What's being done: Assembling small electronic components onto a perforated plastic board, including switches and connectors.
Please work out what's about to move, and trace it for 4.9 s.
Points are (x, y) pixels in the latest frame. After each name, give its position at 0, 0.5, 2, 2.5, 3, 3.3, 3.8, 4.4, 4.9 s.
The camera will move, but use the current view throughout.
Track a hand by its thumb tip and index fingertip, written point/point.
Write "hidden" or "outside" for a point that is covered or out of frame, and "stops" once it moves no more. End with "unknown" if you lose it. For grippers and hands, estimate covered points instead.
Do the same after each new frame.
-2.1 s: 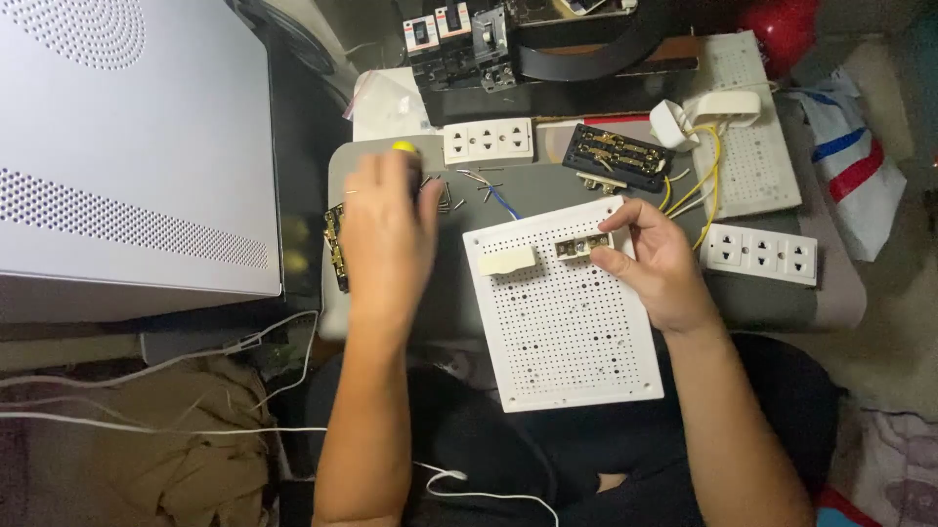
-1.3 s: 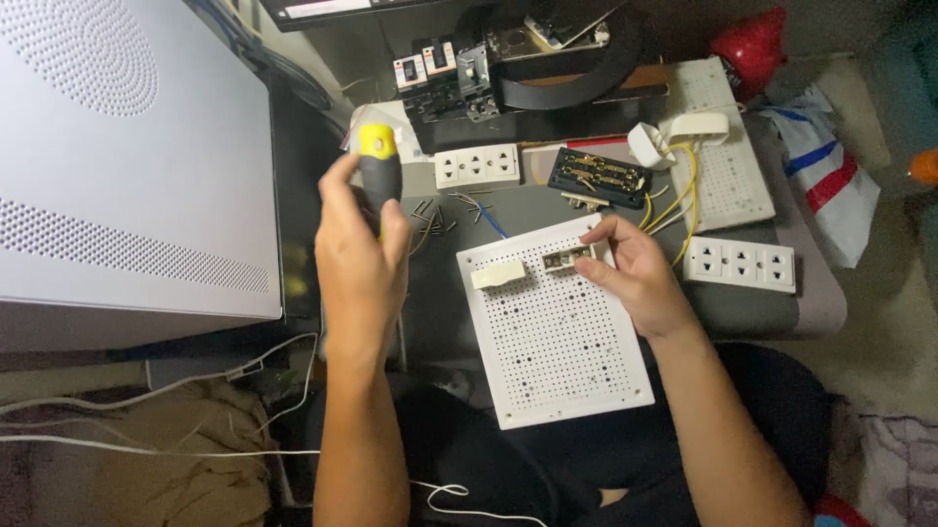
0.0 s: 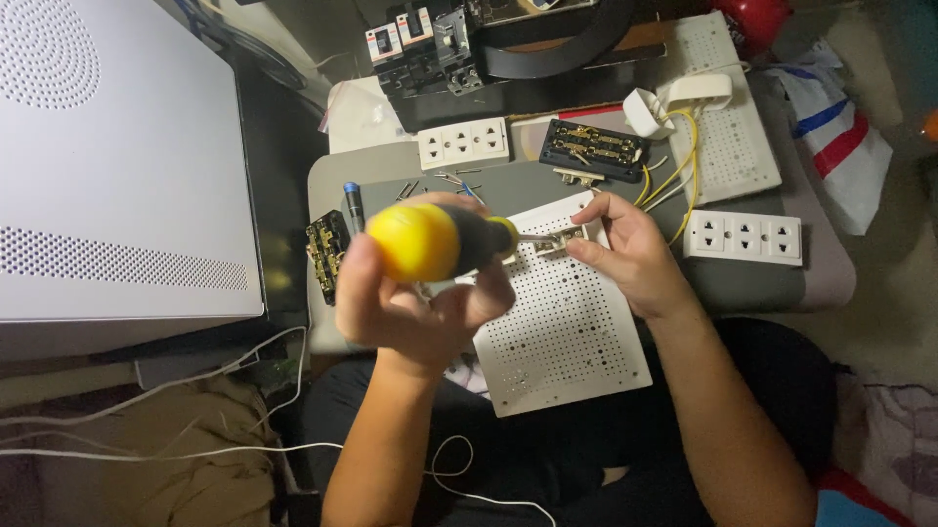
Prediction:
yellow and black screwdriver: (454, 239) (486, 229) hidden (435, 280) (498, 272) (511, 244) (512, 250) (502, 239) (523, 250)
white perforated board with fuse holders: (554, 310) (552, 309) (580, 276) (532, 346) (540, 336) (552, 318) (551, 316) stops
left hand: (494, 259)/(380, 259) (525, 261)/(456, 224) unknown
right hand: (570, 245)/(579, 224) (566, 243)/(576, 223) (475, 312)/(466, 315) (536, 263)/(528, 257) (539, 261)/(544, 235) (548, 238)/(558, 214) (563, 238)/(575, 224) (569, 233)/(573, 222) (572, 227)/(567, 213)

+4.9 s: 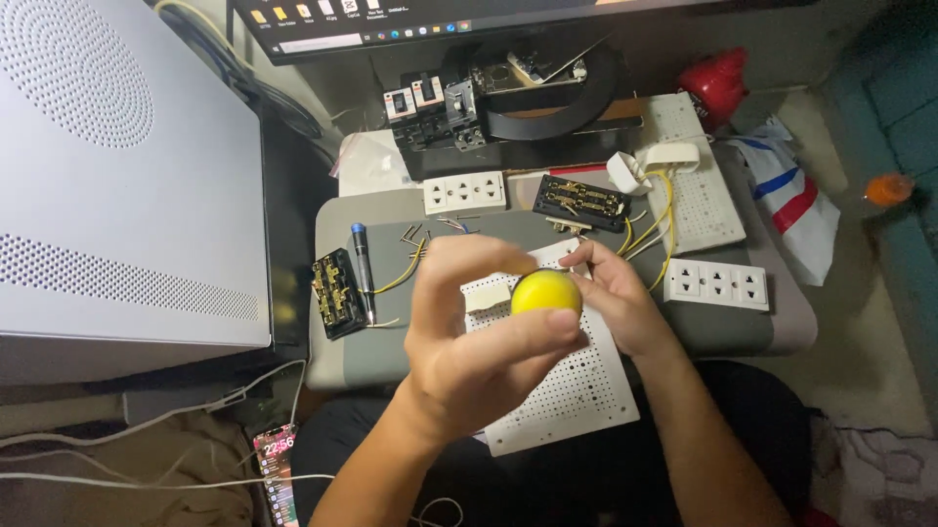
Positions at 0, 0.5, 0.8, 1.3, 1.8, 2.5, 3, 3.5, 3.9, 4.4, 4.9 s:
yellow and black screwdriver: (545, 297) (545, 299) (552, 311) (563, 316) (548, 315) (540, 309) (542, 314) (530, 308) (524, 313) (534, 310) (535, 308)
left hand: (576, 332)/(567, 320) (564, 339)/(552, 322) (570, 346)/(558, 335) (570, 332)/(562, 330) (587, 354)/(569, 338) (545, 344)/(538, 332) (571, 344)/(541, 332) (562, 356)/(535, 323) (565, 347)/(529, 337) (563, 364)/(546, 332) (534, 330)/(539, 326)

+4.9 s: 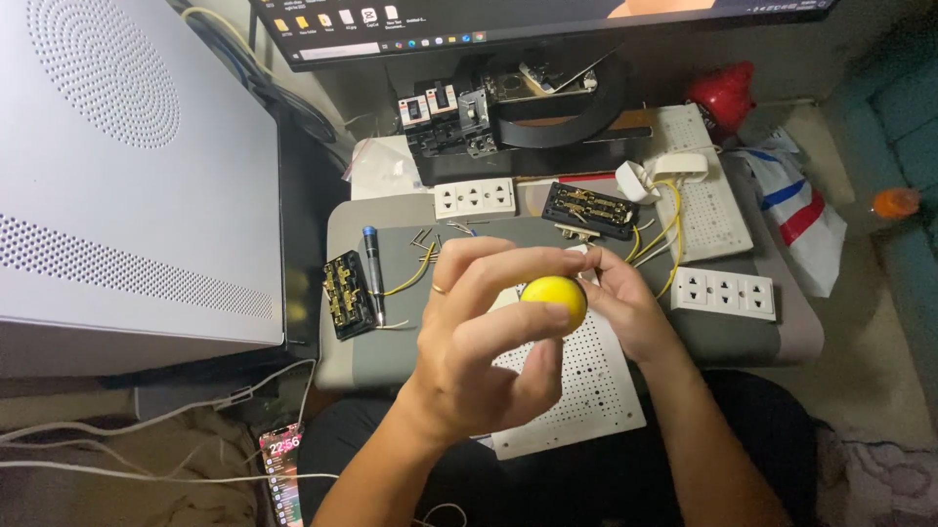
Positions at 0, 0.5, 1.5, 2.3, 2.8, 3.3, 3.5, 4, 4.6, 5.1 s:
yellow and black screwdriver: (553, 302) (551, 298) (546, 297) (560, 286) (554, 296) (538, 284) (547, 285) (538, 277) (541, 271) (537, 284)
left hand: (551, 323)/(557, 318) (588, 333)/(569, 316) (583, 326)/(592, 302) (557, 311)/(583, 308) (583, 341)/(584, 311) (556, 334)/(567, 291) (573, 332)/(581, 297) (560, 323)/(571, 284) (581, 301)/(578, 281) (567, 306)/(583, 290)
right hand: (576, 282)/(572, 274) (575, 282)/(572, 274) (575, 286)/(575, 276) (570, 287)/(557, 248) (576, 288)/(574, 274) (569, 284)/(570, 274) (572, 288)/(567, 268) (568, 286)/(565, 263) (565, 296)/(565, 275) (565, 290)/(557, 264)

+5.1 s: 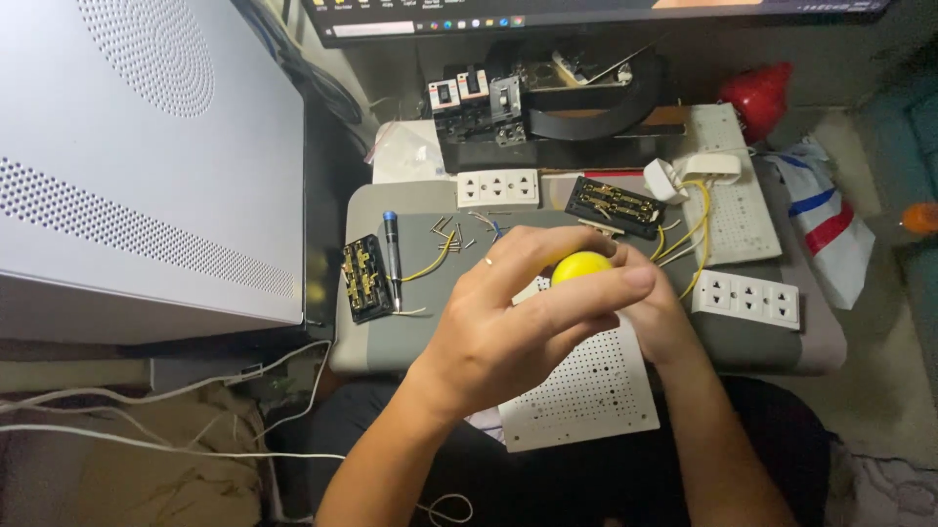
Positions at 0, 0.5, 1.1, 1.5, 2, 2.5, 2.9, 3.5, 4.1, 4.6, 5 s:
yellow and black screwdriver: (582, 269) (579, 273) (411, 210) (422, 200) (419, 223) (416, 248) stops
white perforated board with fuse holders: (573, 356) (575, 357) (563, 344) (563, 331) (567, 329) (564, 334) (569, 335) (575, 337) (568, 327) stops
beige fuse holder cover: (598, 227) (598, 227) (598, 227) (598, 227) (598, 227) (598, 227) (598, 227) (603, 225) (621, 217) (598, 257) (592, 261)
left hand: (612, 294)/(635, 277) (617, 304)/(629, 273) (423, 198)/(391, 149) (432, 215)/(410, 175) (459, 211)/(458, 191) (492, 218)/(505, 210) (568, 300)/(556, 259) (542, 292)/(549, 267) (556, 284)/(551, 250) (574, 267)/(578, 257) (572, 271)/(575, 257)
right hand: (592, 282)/(584, 256) (600, 281)/(605, 274) (597, 281)/(599, 267) (608, 283)/(618, 272) (614, 286)/(627, 273) (604, 277)/(607, 270) (600, 276)/(599, 269) (622, 234)/(622, 220) (634, 234)/(644, 229) (606, 257)/(613, 265) (600, 269)/(604, 268)

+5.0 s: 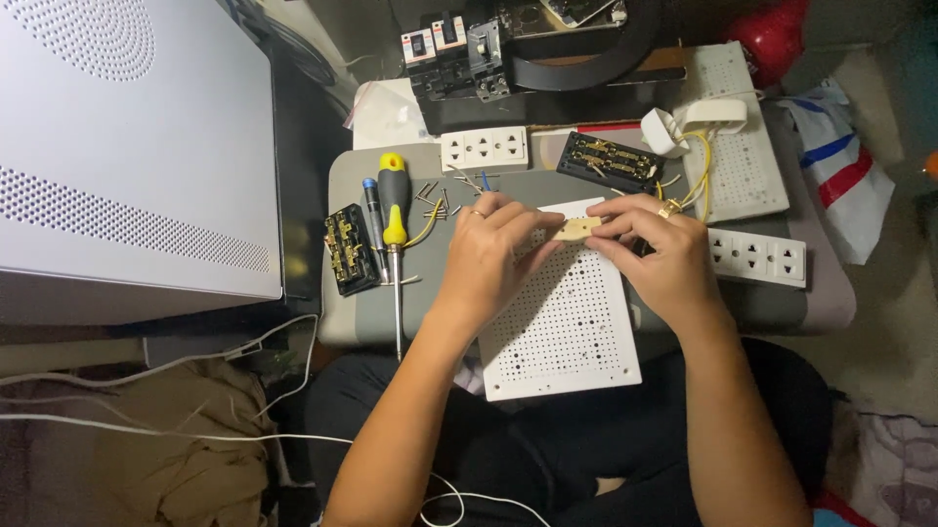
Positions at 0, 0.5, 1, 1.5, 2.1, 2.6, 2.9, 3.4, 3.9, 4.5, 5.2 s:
left hand: (558, 239)/(559, 225) (555, 247)/(554, 226) (547, 253)/(544, 224) (503, 263)/(503, 227) (555, 247)/(557, 230) (556, 239)/(560, 237) (555, 240)/(559, 238) (555, 240)/(559, 239) (552, 242)/(558, 241) (548, 247)/(556, 237) (501, 251)/(499, 235)
right hand: (587, 236)/(591, 235) (589, 238)/(590, 239) (584, 235)/(586, 229) (587, 232)/(588, 225) (585, 235)/(585, 228) (589, 233)/(591, 229) (592, 232)/(591, 230) (589, 233)/(587, 232) (588, 231)/(586, 232) (582, 241)/(586, 231) (568, 241)/(568, 220)

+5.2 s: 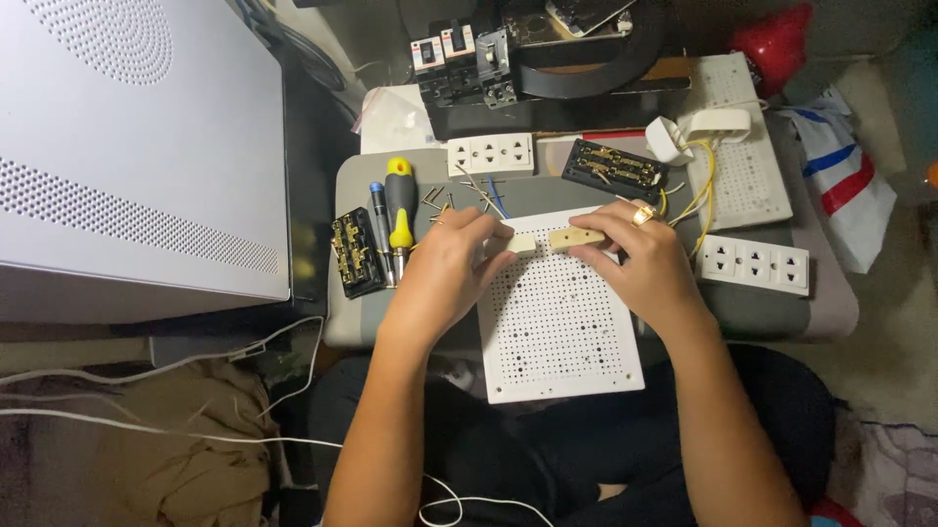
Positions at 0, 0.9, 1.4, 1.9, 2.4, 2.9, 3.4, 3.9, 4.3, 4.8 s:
white perforated board with fuse holders: (560, 306) (560, 310) (563, 310) (563, 308) (577, 291) stops
beige fuse holder cover: (576, 237) (576, 240) (581, 240) (601, 225) stops
white switch with yellow and white wires: (667, 141) (667, 141) (667, 141) (667, 141) (666, 138) (669, 151) (596, 218) (500, 222) (502, 233) (542, 276)
left hand: (506, 257)/(504, 241) (508, 264)/(509, 240) (511, 262)/(509, 240) (514, 264)/(512, 240) (532, 238)/(531, 217) (535, 241)/(537, 203) (587, 281)/(565, 189) (503, 267)/(507, 171) (451, 237)/(523, 182) (502, 239)/(562, 249)
right hand: (572, 247)/(573, 227) (574, 249)/(572, 226) (571, 248)/(573, 226) (609, 222)/(616, 195) (655, 186)/(657, 169) (666, 182)/(680, 169) (593, 257)/(628, 215) (580, 257)/(587, 219) (623, 257)/(637, 266) (549, 297)/(549, 240)

